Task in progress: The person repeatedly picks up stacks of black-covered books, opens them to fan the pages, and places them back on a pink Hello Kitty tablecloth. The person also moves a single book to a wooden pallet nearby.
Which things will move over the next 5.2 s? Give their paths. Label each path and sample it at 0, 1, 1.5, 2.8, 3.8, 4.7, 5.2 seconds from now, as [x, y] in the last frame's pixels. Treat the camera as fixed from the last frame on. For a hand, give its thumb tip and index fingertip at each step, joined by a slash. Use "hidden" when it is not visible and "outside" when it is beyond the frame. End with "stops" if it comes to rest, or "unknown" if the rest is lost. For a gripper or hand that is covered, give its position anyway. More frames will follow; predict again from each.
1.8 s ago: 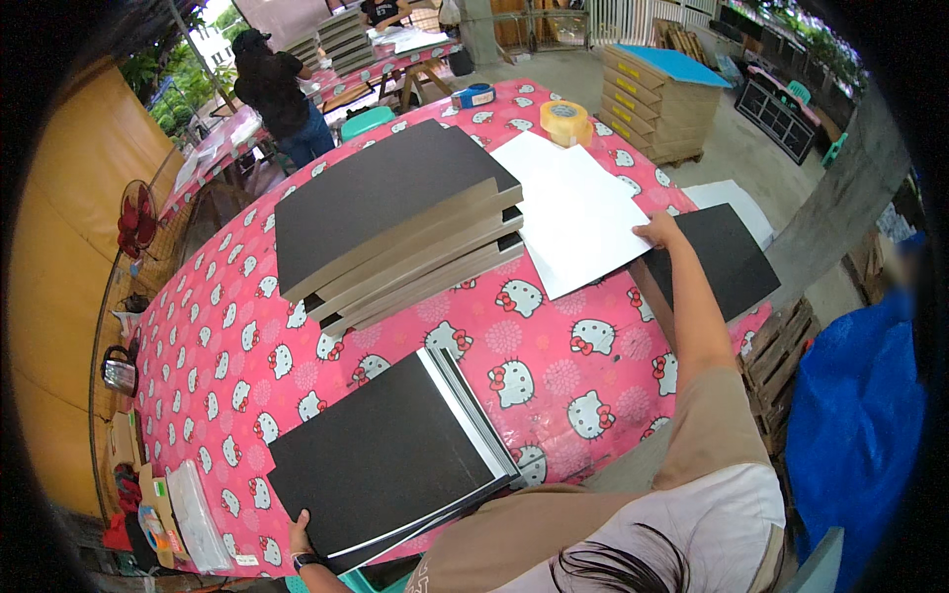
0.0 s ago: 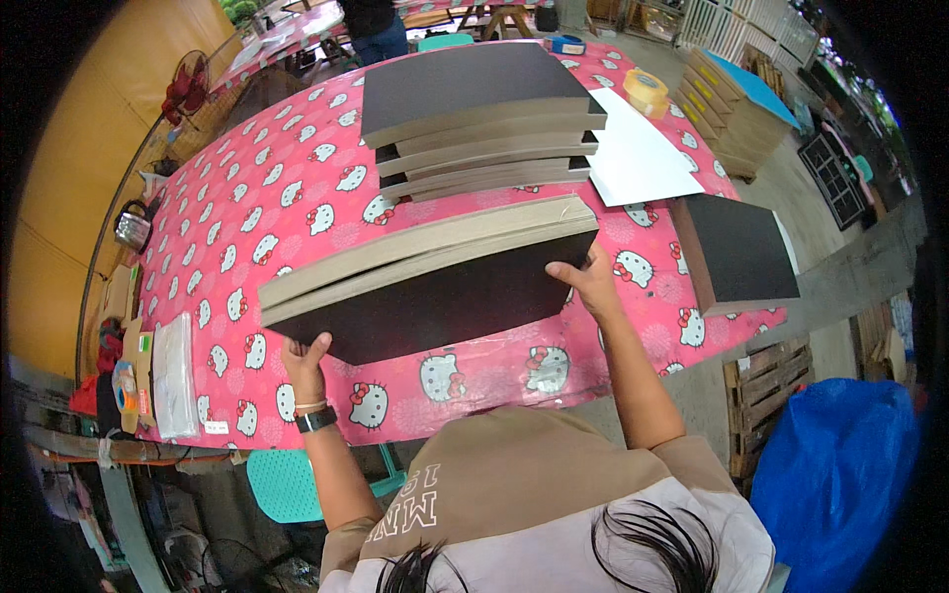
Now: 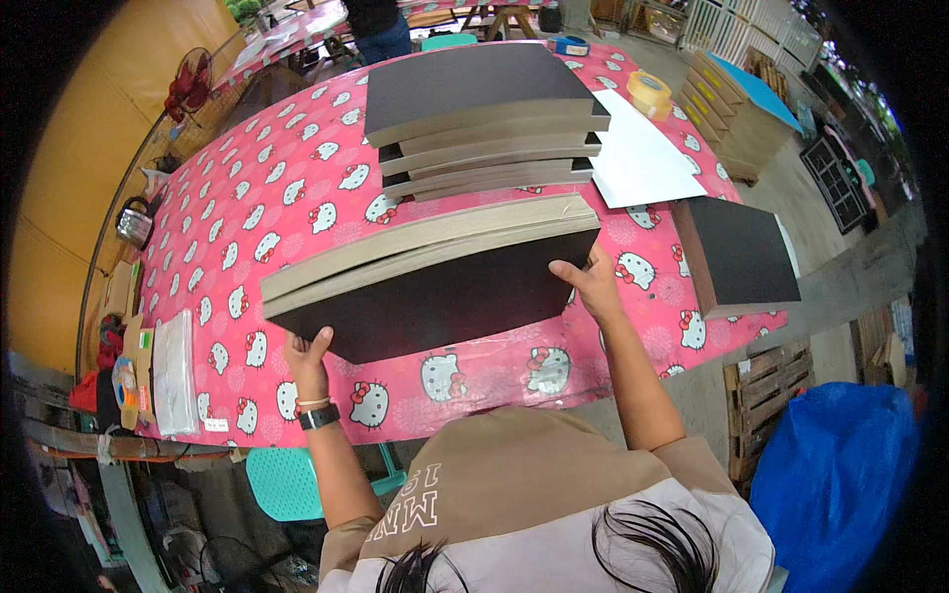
stack of black boards: [434, 279] [445, 291] [444, 291] [484, 267] stops
left hand: [328, 329]/[309, 310] [328, 342]/[312, 326] [329, 335]/[300, 314] [454, 264]/[406, 252] [446, 262]/[404, 247] [450, 260]/[406, 248] [441, 259]/[406, 246]
right hand: [549, 266]/[558, 231] [701, 214]/[694, 214] [578, 280]/[575, 241] [595, 303]/[614, 240] [601, 309]/[613, 250] [601, 313]/[610, 239] [603, 315]/[611, 247]

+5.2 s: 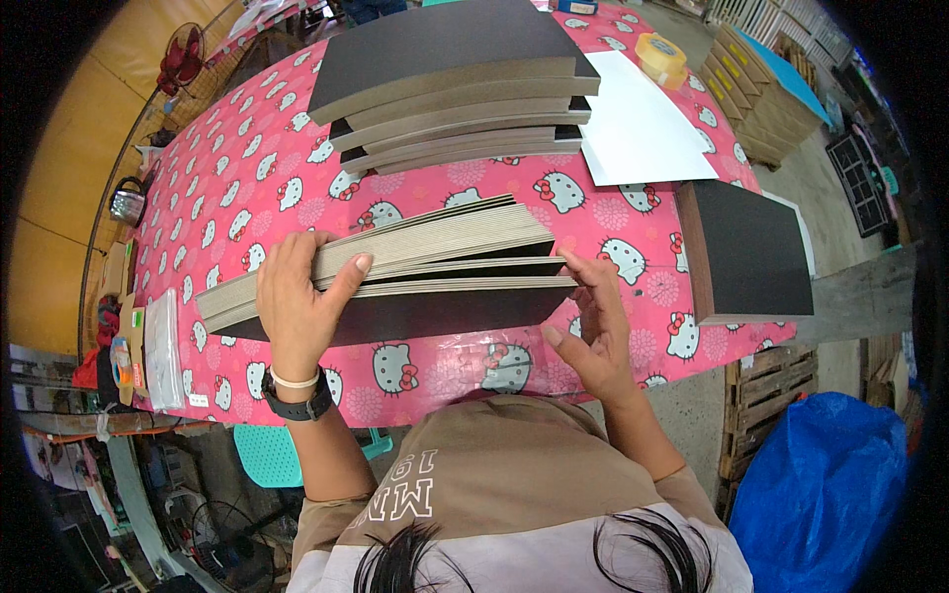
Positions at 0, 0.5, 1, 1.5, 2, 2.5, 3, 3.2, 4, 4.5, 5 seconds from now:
right hand: [546, 333]/[565, 247] [546, 333]/[558, 242] [544, 336]/[560, 246] [546, 339]/[560, 249] [574, 309]/[565, 236] [543, 333]/[558, 230] [544, 333]/[555, 240] [548, 329]/[556, 248] [554, 331]/[553, 238] [552, 324]/[557, 248] [558, 317]/[551, 234]

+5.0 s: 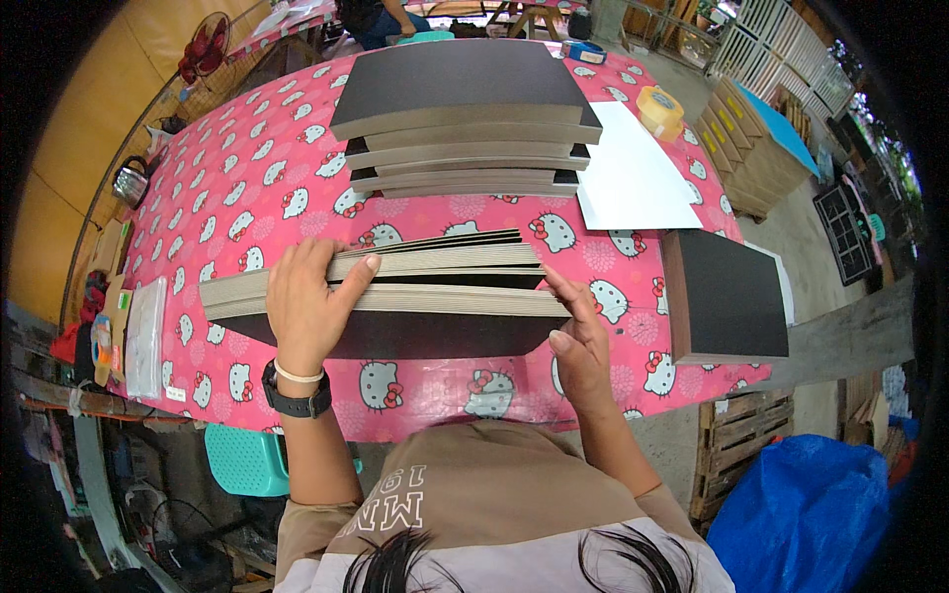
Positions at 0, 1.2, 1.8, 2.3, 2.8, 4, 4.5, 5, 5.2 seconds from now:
stack of black boards: [397, 295] [396, 296] [395, 296] [388, 306] [401, 307] [391, 299] [391, 326] [401, 294] [406, 236]
thin bundle of black boards: hidden hidden hidden [435, 255] [377, 236] [751, 309] stops
left hand: [372, 261]/[339, 257] [371, 260]/[339, 259] [371, 259]/[340, 258] [382, 286]/[351, 240] [392, 343]/[365, 266] [366, 321]/[358, 248] [292, 355]/[270, 302] [300, 339]/[287, 318] [288, 278]/[276, 257]
right hand: [550, 340]/[547, 267] [548, 333]/[543, 260] [550, 327]/[538, 258] [549, 264]/[537, 229] [486, 235]/[485, 214] [559, 347]/[596, 271] [517, 353]/[525, 301] [507, 327]/[534, 295] [545, 259]/[559, 240]

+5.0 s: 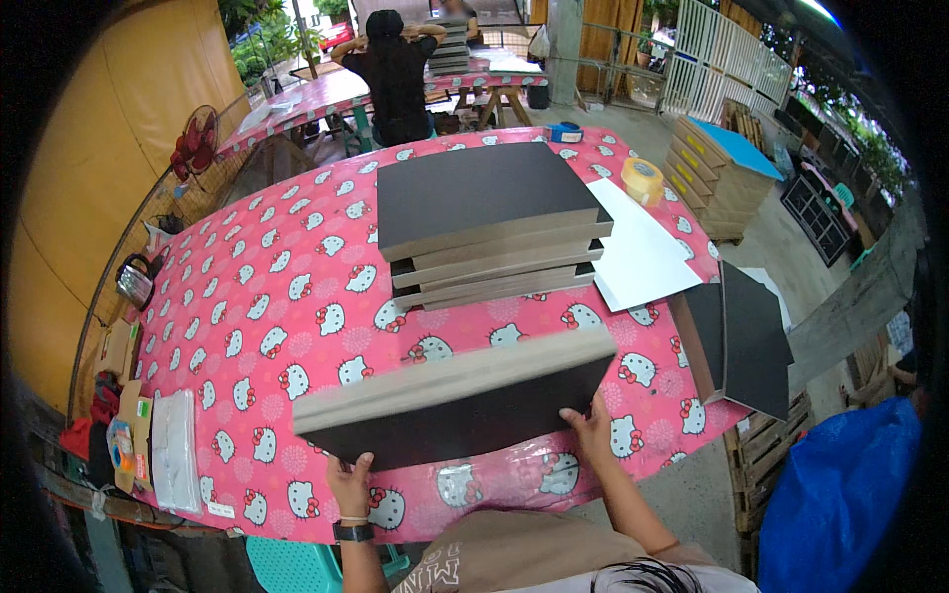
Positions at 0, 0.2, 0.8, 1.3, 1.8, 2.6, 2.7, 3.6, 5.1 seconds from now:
stack of black boards: [460, 400] [464, 349] [485, 186] [472, 179] [482, 178] stops
thin bundle of black boards: [753, 341] [753, 341] [753, 341] [753, 341] [753, 341] [749, 349] [750, 356] [713, 336] [729, 342]
thick stack of black boards: [701, 338] [701, 338] [701, 338] [701, 338] [701, 338] [701, 338] [701, 338] [701, 338] [537, 372]
left hand: [370, 455]/[351, 436] [362, 402]/[341, 381] [400, 182]/[399, 198] [356, 168]/[366, 183] [406, 252]/[379, 218] [635, 369]/[634, 358] [646, 355]/[642, 340] [646, 297]/[631, 299] [431, 440]/[401, 405]
right hand: [561, 412]/[579, 379] [589, 349]/[594, 330] [568, 163]/[579, 179] [573, 159]/[587, 178] [662, 337]/[665, 323] [766, 402]/[767, 403] [779, 408]/[780, 406] [770, 317]/[765, 322] [633, 375]/[635, 333]

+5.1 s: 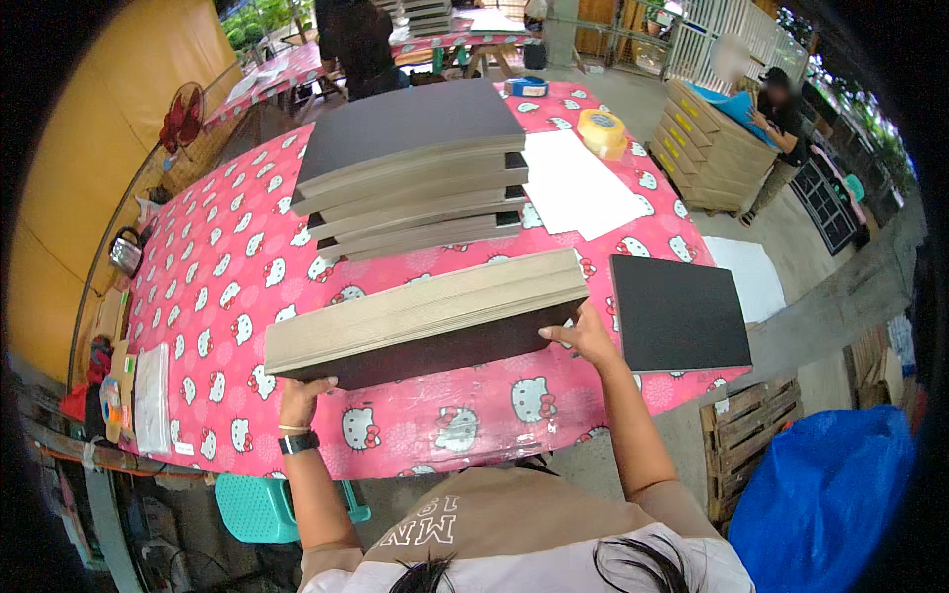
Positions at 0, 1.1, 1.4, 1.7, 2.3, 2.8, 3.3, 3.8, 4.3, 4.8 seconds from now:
thick stack of black boards: [430, 322] [434, 314] [438, 317] [453, 319] [466, 306] stops
left hand: [333, 382]/[315, 348] [279, 343]/[285, 314] [270, 342]/[263, 320] [463, 310]/[426, 285] [459, 310]/[413, 284] stops
right hand: [541, 333]/[553, 289] [563, 315]/[571, 280] [559, 318]/[562, 278] [571, 331]/[572, 280] [594, 335]/[609, 294] [593, 343]/[612, 296] [592, 348]/[610, 296] [623, 320]/[611, 272] [604, 319]/[598, 271] [596, 325]/[598, 281]

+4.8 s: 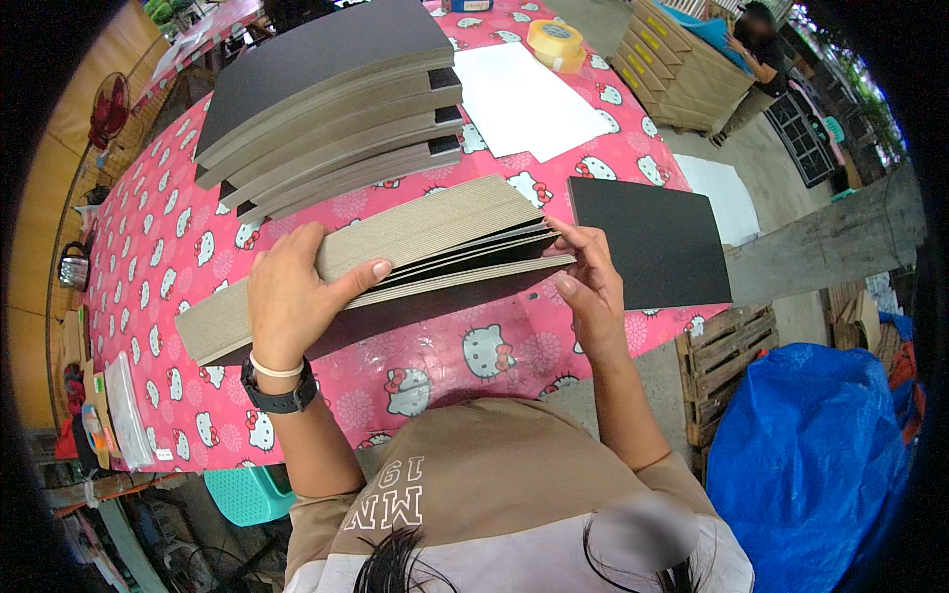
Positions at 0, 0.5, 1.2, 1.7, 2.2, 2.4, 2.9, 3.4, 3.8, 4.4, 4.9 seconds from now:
left hand: [384, 271]/[324, 251] [384, 271]/[324, 249] [370, 254]/[316, 256] [376, 255]/[318, 258] [370, 248]/[315, 254] [374, 249]/[313, 261] [375, 251]/[316, 262] [368, 247]/[319, 261] [367, 248]/[319, 261] [369, 246]/[318, 261] [356, 245]/[319, 259]
right hand: [552, 282]/[554, 222] [555, 283]/[551, 212] [568, 270]/[548, 214] [557, 279]/[548, 217] [551, 285]/[550, 217] [564, 273]/[548, 209] [558, 279]/[544, 215] [568, 268]/[546, 212] [559, 274]/[538, 213] [575, 268]/[536, 208] [584, 245]/[534, 204]

